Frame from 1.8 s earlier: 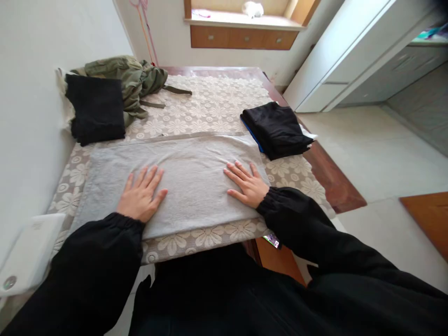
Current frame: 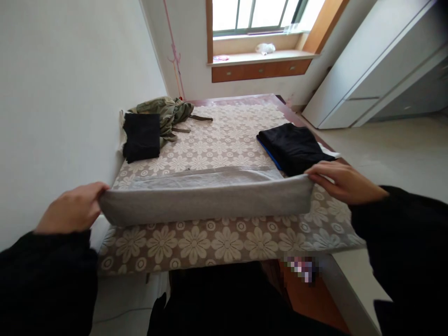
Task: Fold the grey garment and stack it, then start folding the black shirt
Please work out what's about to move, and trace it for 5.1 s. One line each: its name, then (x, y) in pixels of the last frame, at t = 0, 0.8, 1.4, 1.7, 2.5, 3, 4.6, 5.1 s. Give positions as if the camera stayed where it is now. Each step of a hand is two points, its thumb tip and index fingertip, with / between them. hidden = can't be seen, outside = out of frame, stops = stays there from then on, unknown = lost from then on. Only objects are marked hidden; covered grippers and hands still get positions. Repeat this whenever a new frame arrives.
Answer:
left hand: (107, 187)/(113, 185) (189, 190)/(185, 171) (203, 190)/(203, 173) (170, 191)/(163, 176) (165, 191)/(161, 177) (204, 193)/(205, 178) (141, 190)/(135, 189) (136, 186)/(124, 176)
right hand: (307, 178)/(302, 181) (244, 187)/(244, 170) (213, 188)/(206, 174) (249, 183)/(249, 168) (250, 183)/(250, 169) (220, 191)/(216, 177) (252, 185)/(253, 170) (260, 179)/(255, 165)

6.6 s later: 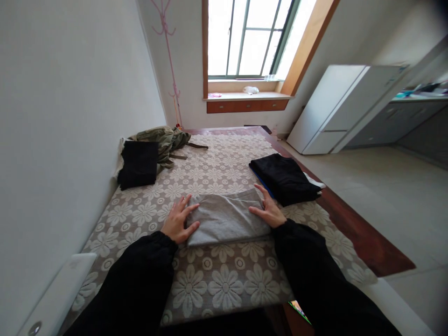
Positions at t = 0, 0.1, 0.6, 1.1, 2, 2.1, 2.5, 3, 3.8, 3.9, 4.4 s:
grey garment: (225, 218) (226, 219) (230, 219) (230, 219) (229, 218) (229, 218) (227, 218) (219, 214) (215, 214) stops
left hand: (196, 223)/(198, 206) (196, 222)/(197, 206) (204, 237)/(208, 217) (201, 234)/(206, 213) (195, 217)/(190, 217) (195, 217)/(191, 214) (198, 222)/(203, 210) (184, 219)/(188, 202) (197, 223)/(202, 207) (198, 226)/(204, 209) (198, 228)/(203, 209)
right hand: (251, 205)/(254, 184) (251, 208)/(248, 192) (254, 217)/(247, 201) (257, 216)/(249, 200) (252, 204)/(252, 193) (253, 204)/(252, 195) (253, 207)/(250, 194) (247, 213)/(243, 197) (248, 212)/(242, 199) (247, 211)/(242, 197) (212, 215)/(209, 199)

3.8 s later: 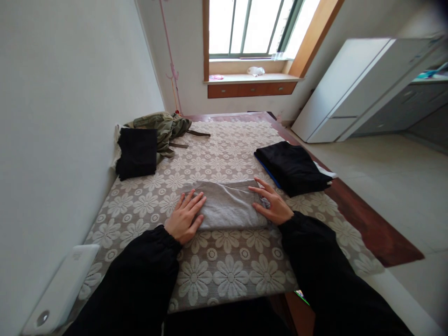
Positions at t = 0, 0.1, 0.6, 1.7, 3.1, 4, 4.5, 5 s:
grey garment: (227, 205) (227, 205) (227, 205) (227, 205) (227, 205) (227, 205) (219, 206) (218, 207)
left hand: (201, 215)/(206, 198) (202, 217)/(207, 200) (201, 219)/(206, 200) (216, 203)/(215, 186) (215, 203)/(213, 185) (201, 199)/(196, 182) (191, 194)/(185, 191) (196, 194)/(186, 184)
right hand: (254, 203)/(248, 190) (253, 203)/(248, 188) (216, 206)/(213, 190) (220, 206)/(214, 188) (219, 207)/(215, 189) (229, 200)/(231, 183) (237, 193)/(244, 177) (236, 194)/(242, 180)

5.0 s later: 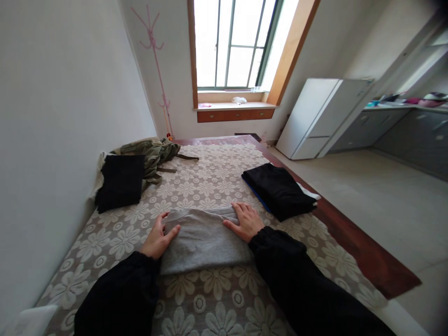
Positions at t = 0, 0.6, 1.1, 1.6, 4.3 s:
grey garment: (206, 240) (209, 240) (200, 240) (202, 239) (274, 190)
left hand: (181, 226)/(172, 213) (179, 239)/(177, 225) (162, 234)/(164, 223) unknown
right hand: (225, 221)/(231, 205) (232, 227)/(235, 196) (230, 225)/(225, 215) (231, 237)/(224, 220) (292, 192)/(295, 189)

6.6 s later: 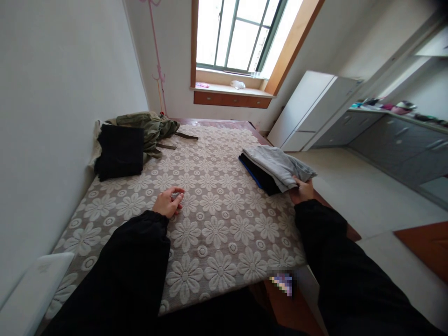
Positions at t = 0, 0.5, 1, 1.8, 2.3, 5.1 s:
black shirt with patterned panel: (120, 151) (120, 151) (120, 151) (122, 149) (142, 163) (246, 276)
left hand: (185, 196)/(185, 193) (184, 195)/(185, 193) (184, 195)/(185, 194) (127, 162)/(119, 159) (187, 166)/(192, 157) unknown
right hand: (291, 176)/(299, 172) (312, 148)/(317, 141) (262, 156)/(261, 162) (218, 190)/(215, 182) (219, 197)/(212, 184) (292, 212)/(285, 212)

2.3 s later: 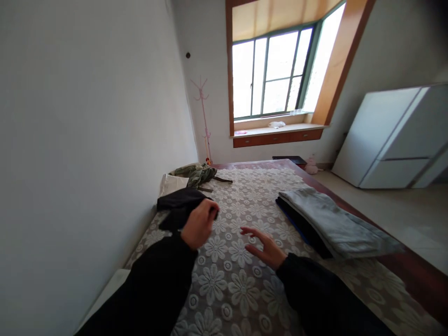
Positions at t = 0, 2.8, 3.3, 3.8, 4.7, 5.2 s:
black shirt with patterned panel: (182, 206) outside (254, 335) (232, 274) (226, 286) (228, 291)
right hand: (246, 245)/(240, 230) (328, 284)/(322, 282) (400, 321)/(384, 309) (324, 190)/(319, 191) outside (313, 321)/(325, 327)

